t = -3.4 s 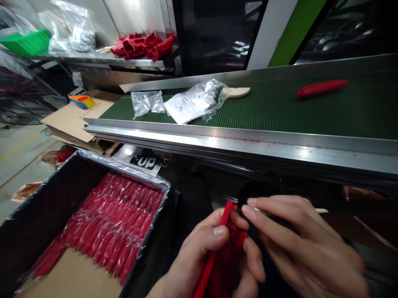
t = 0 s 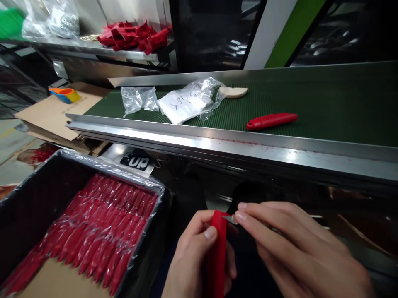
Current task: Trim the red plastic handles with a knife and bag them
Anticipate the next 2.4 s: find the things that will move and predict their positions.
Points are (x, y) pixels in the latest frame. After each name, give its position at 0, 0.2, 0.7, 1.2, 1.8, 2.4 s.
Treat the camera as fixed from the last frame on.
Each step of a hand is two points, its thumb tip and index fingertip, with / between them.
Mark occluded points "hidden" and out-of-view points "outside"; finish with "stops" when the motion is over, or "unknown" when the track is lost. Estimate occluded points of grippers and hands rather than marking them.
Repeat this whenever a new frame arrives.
red plastic handle: (216, 255) (215, 255) (208, 252) (196, 229) (212, 254) (219, 254)
slim trimming knife: (274, 228) (272, 222) (269, 241) (278, 244) (275, 223) (297, 226)
left hand: (214, 222)/(225, 228) (213, 224)/(226, 231) (209, 211)/(222, 218) (193, 193)/(205, 192) (237, 249)/(226, 229) (226, 245)/(238, 232)
right hand: (265, 234)/(234, 218) (263, 237)/(234, 218) (254, 257)/(228, 242) (271, 262)/(242, 247) (261, 238)/(237, 218) (284, 237)/(262, 222)

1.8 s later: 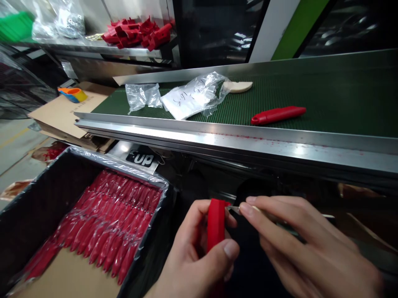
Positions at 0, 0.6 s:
slim trimming knife: (280, 215) (303, 219)
left hand: (241, 239)/(229, 221) (229, 235)/(242, 223)
right hand: (265, 231)/(241, 210) (290, 230)/(266, 214)

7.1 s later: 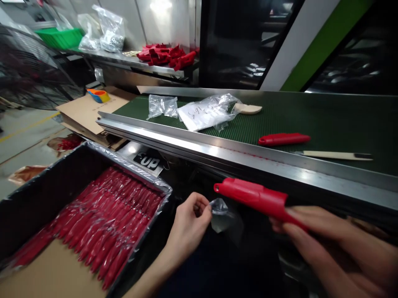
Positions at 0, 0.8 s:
red plastic handle: (258, 199) (240, 214)
left hand: (210, 207)/(209, 204) (218, 218)/(223, 219)
right hand: (284, 235)/(279, 222) (264, 242)/(258, 235)

